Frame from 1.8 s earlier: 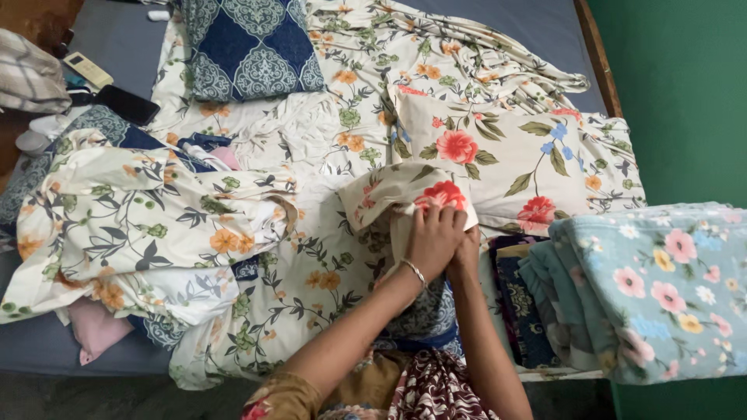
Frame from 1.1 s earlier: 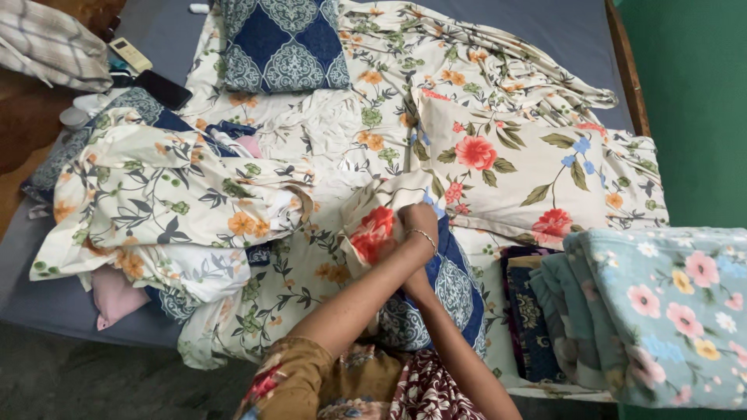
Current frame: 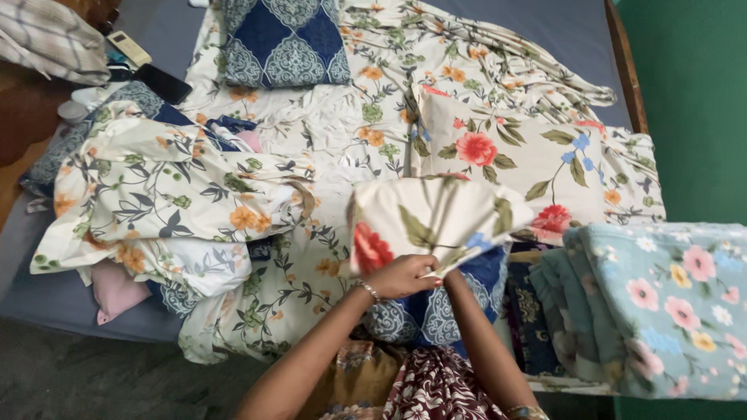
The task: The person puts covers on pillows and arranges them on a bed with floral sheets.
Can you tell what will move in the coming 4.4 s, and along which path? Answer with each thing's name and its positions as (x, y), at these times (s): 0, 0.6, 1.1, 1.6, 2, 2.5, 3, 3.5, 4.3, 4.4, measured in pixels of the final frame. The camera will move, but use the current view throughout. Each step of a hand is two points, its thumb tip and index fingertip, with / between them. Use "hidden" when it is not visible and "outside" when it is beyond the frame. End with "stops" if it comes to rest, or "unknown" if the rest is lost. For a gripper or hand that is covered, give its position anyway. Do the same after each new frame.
cream pillowcase with red flowers: (434, 222) (421, 243) (413, 257) (355, 248) (346, 239) (352, 227) (331, 227) (366, 217) (423, 173) (420, 179)
navy blue patterned pillow: (434, 303) (442, 314) (448, 295) (416, 295) (407, 295) (390, 288) (416, 289) (399, 286) (393, 271) (403, 277)
left hand: (440, 284)/(437, 277) (433, 319)/(428, 306) (448, 360)/(445, 358) (379, 308)/(381, 300) (352, 320)/(354, 311) (310, 283)/(309, 282) (368, 246)/(365, 243) (497, 390)/(499, 387) (310, 241)/(302, 236) (326, 241)/(317, 237)
right hand: (420, 233)/(421, 225) (450, 234)/(451, 228) (421, 226)/(424, 214) (449, 274)/(473, 261) (462, 251)/(454, 251) (434, 296)/(436, 283) (377, 340)/(367, 293) (404, 300)/(406, 268) (542, 290)/(535, 273) (546, 292)/(546, 270)

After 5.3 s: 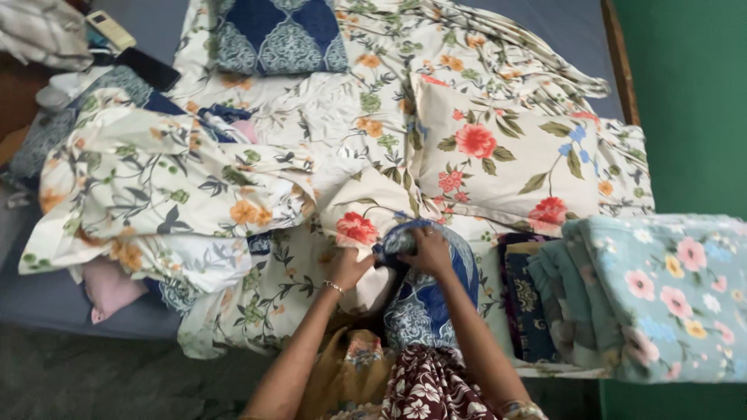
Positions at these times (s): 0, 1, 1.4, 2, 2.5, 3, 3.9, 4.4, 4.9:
cream pillowcase with red flowers: (371, 216) (462, 180) (461, 205) (470, 192) (483, 202) (514, 206) (360, 179) (364, 165) (366, 163)
navy blue patterned pillow: (426, 280) (403, 323) (403, 330) (416, 319) (394, 322) (424, 339) (382, 263) (375, 259) (374, 226)
left hand: (374, 257)/(356, 263) (440, 276)/(421, 222) (437, 256)/(431, 262) (433, 270)/(441, 265) (392, 292)/(386, 265) (392, 307)/(400, 303) (359, 324)/(357, 335) (332, 305)/(342, 319) (324, 271)/(336, 273)
right hand: (402, 260)/(414, 232) (471, 223)/(466, 220) (501, 271)/(494, 267) (494, 254)/(486, 250) (521, 203)/(510, 201) (560, 193)/(549, 192) (435, 246)/(444, 240) (461, 273)/(443, 275) (486, 230)/(472, 220)

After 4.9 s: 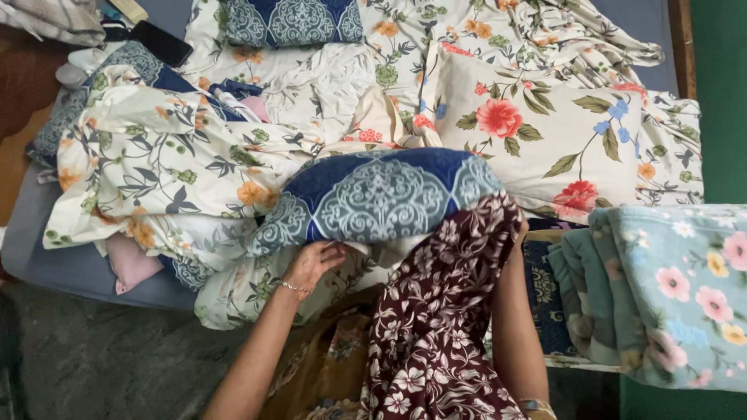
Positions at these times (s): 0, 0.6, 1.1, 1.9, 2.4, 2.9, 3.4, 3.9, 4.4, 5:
cream pillowcase with red flowers: (373, 131) (384, 119) (372, 143) (379, 184) (385, 189) (384, 188) (374, 192) (378, 189) (383, 188) (382, 183)
navy blue patterned pillow: (379, 198) (410, 184) (386, 236) (386, 297) (389, 297) (396, 295) (394, 294) (382, 292) stops
left hand: (326, 243)/(338, 245) (364, 206)/(376, 206) (328, 277)/(344, 287) (405, 284)/(399, 271) (380, 252)/(382, 247) (393, 234)/(394, 230) (419, 252)/(412, 256) (444, 250)/(445, 251) (407, 250)/(409, 249) (341, 244)/(333, 231)
right hand: (499, 207)/(485, 196) (375, 255)/(400, 223) (477, 281)/(481, 274) (473, 317)/(475, 307) (473, 329)/(476, 321) (477, 322)/(480, 312) (469, 315)/(466, 304) (470, 313)/(462, 303) (468, 306)/(462, 300) (477, 308)/(466, 298)

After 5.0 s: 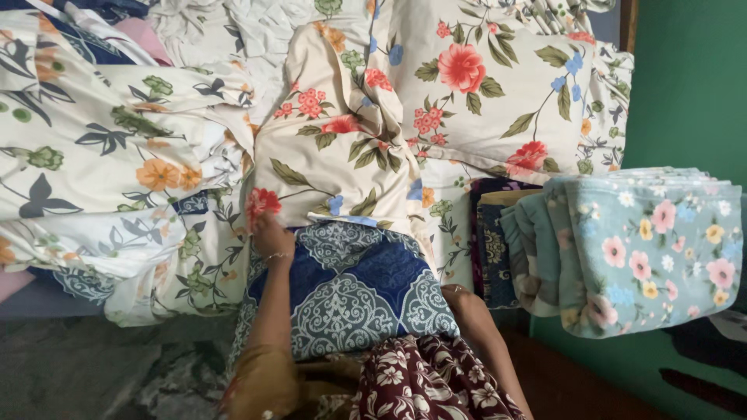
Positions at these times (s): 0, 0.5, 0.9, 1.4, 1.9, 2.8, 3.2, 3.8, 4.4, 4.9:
cream pillowcase with red flowers: (333, 152) (336, 151) (334, 150) (336, 152) (340, 128) (329, 177) (313, 186) (402, 197) (448, 91) (370, 148)
navy blue patterned pillow: (344, 292) (347, 291) (352, 297) (352, 298) (386, 316) (390, 389) outside outside (417, 353) (373, 328)
left hand: (283, 222)/(271, 207) (306, 220)/(305, 216) (261, 235)/(251, 219) (260, 256)/(247, 262) (269, 235)/(273, 222) (300, 287)/(280, 300) (340, 337)/(301, 333) (403, 390)/(380, 381) (362, 322)/(366, 308) (340, 346)/(333, 339)
right hand: (447, 302)/(435, 290) (446, 306)/(437, 294) (450, 304)/(446, 300) (450, 300)/(443, 292) (471, 268)/(470, 251) (463, 266)/(459, 249) (312, 260)/(331, 256) (451, 212)/(447, 200) (451, 176)/(447, 161) (369, 215)/(371, 195)

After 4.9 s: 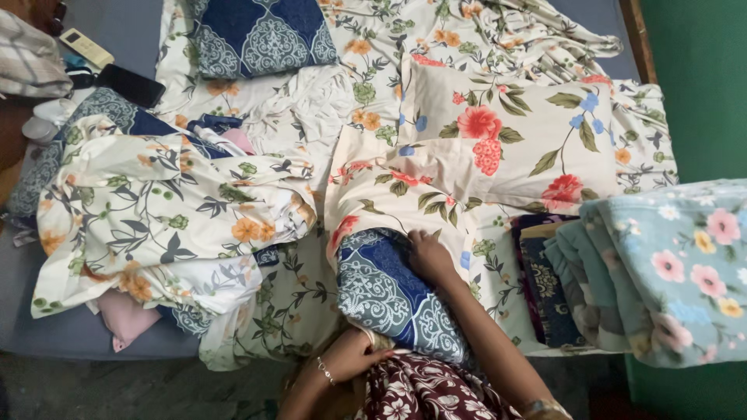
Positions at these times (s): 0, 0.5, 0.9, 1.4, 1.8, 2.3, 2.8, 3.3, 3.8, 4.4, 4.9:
cream pillowcase with red flowers: (403, 196) (402, 205) (400, 202) (408, 211) (405, 220) (407, 215) (439, 178) (427, 223) (422, 225) (418, 221) (426, 224)
navy blue patterned pillow: (397, 292) (406, 301) (420, 310) (420, 310) (420, 310) (415, 317) (427, 313) (430, 329) (404, 322) stops
left hand: (389, 354)/(384, 351) (338, 294)/(336, 297) (361, 250)/(362, 242) (365, 268)/(368, 259) (364, 284)/(366, 276) (333, 286)/(333, 275) (387, 259)/(396, 240) (422, 308)/(424, 308) (331, 288)/(335, 280) (337, 270)/(343, 258) (379, 287)/(381, 282)
right hand: (411, 254)/(412, 238) (429, 272)/(429, 265) (438, 275)/(437, 266) (415, 291)/(423, 285) (467, 289)/(472, 279) (475, 290)/(467, 287) (458, 268)/(444, 246) (474, 306)/(474, 293) (481, 311)/(482, 305) (458, 301)/(469, 300) (388, 293)/(388, 278)

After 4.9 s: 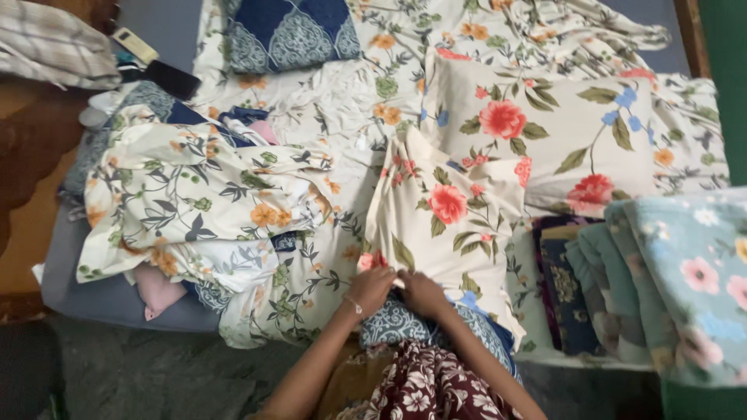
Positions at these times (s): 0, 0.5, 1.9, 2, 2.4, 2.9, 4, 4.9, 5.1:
cream pillowcase with red flowers: (441, 222) (438, 217) (411, 230) (423, 234) (413, 228) (404, 219) (489, 189) (530, 160) (566, 168)
navy blue patterned pillow: (423, 324) (423, 324) (479, 331) (487, 331) (485, 333) (452, 344) (497, 309) (477, 244) (509, 260)
left hand: (390, 282)/(392, 278) (378, 291)/(373, 265) (478, 328)/(467, 324) (482, 330)/(471, 326) (469, 336)/(456, 332) (466, 296)/(449, 300) (374, 217)/(386, 203) (406, 246)/(396, 203) (413, 253)/(395, 214)
right hand: (400, 290)/(400, 274) (421, 295)/(414, 279) (476, 307)/(481, 278) (485, 308)/(503, 271) (475, 356)/(497, 325) (447, 291)/(443, 284) (612, 242)/(594, 238) (598, 208)/(603, 189) (666, 236)/(657, 202)

